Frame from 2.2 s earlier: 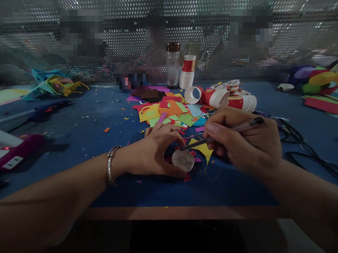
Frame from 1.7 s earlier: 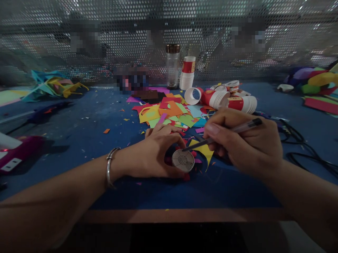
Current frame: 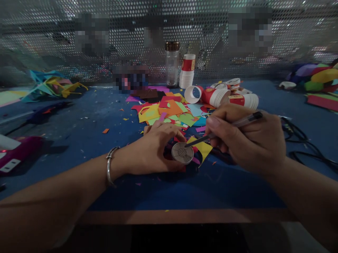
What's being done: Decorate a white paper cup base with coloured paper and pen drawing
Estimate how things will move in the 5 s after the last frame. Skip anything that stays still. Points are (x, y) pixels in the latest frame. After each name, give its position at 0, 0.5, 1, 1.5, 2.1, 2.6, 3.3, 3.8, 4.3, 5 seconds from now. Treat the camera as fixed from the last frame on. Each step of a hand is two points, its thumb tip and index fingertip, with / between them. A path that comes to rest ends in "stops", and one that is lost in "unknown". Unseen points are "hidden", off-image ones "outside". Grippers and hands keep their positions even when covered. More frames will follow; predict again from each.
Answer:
white paper cup base with pen drawing: (183, 153) (184, 155) (181, 146) (180, 138) (181, 141) (184, 142) (181, 144) (180, 152) stops
pen with black ends: (224, 130) (225, 130) (227, 128) (246, 119) (235, 110) (212, 116) (222, 109) (224, 104) (215, 129) (209, 135)
yellow paper scrap: (203, 148) (203, 148) (200, 144) (198, 139) (197, 139) (203, 142) (210, 131) (198, 133) stops
left hand: (184, 168)/(185, 144) (186, 171)/(185, 145) (182, 160)/(182, 138) (181, 152)/(180, 131) (182, 154)/(180, 132) (185, 156)/(186, 134) (183, 157)/(182, 136) (187, 168)/(178, 143) (183, 167)/(179, 145) (184, 168)/(178, 146)
right hand: (204, 119)/(210, 139) (207, 119)/(212, 140) (210, 116)/(216, 136) (229, 103)/(226, 129) (216, 102)/(208, 111) (196, 118)/(194, 123) (204, 108)/(207, 117) (212, 99)/(209, 112) (200, 120)/(202, 135) (194, 129)/(203, 149)

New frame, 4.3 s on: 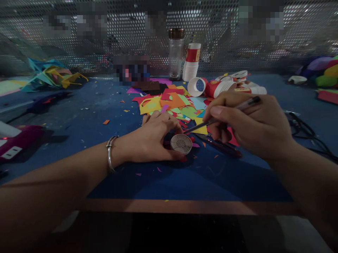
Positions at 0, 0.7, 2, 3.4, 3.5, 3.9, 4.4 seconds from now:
pen with black ends: (222, 117) (215, 124) (217, 125) (216, 130) (215, 131) (214, 129) (215, 132)
right hand: (206, 107)/(207, 124) (199, 117)/(208, 139) (205, 120)/(208, 138) (201, 124)/(204, 140) stops

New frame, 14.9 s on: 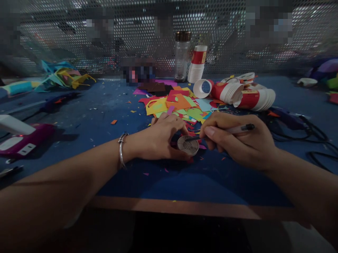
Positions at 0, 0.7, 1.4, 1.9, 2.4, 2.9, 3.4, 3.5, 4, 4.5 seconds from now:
right hand: (205, 129)/(206, 143) (204, 125)/(207, 139) (206, 125)/(212, 140) (206, 126)/(213, 143) (207, 124)/(212, 140) (209, 125)/(214, 142) (209, 127)/(224, 147) (209, 127)/(222, 147) (206, 125)/(220, 144) (208, 125)/(217, 141)

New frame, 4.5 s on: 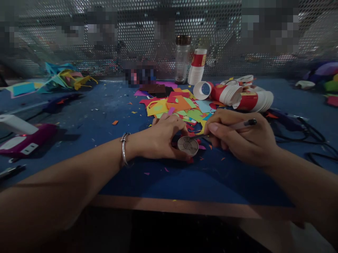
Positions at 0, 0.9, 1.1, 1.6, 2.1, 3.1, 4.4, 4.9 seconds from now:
pen with black ends: (223, 129) (221, 131) (223, 130) (224, 131) (225, 134) (218, 136) (232, 132) (230, 135)
right hand: (208, 125)/(216, 140) (205, 128)/(217, 142) (208, 125)/(217, 140) (210, 125)/(213, 141) (209, 129)/(213, 143) (200, 132)/(200, 145) (215, 127)/(214, 142) (212, 131)/(215, 146)

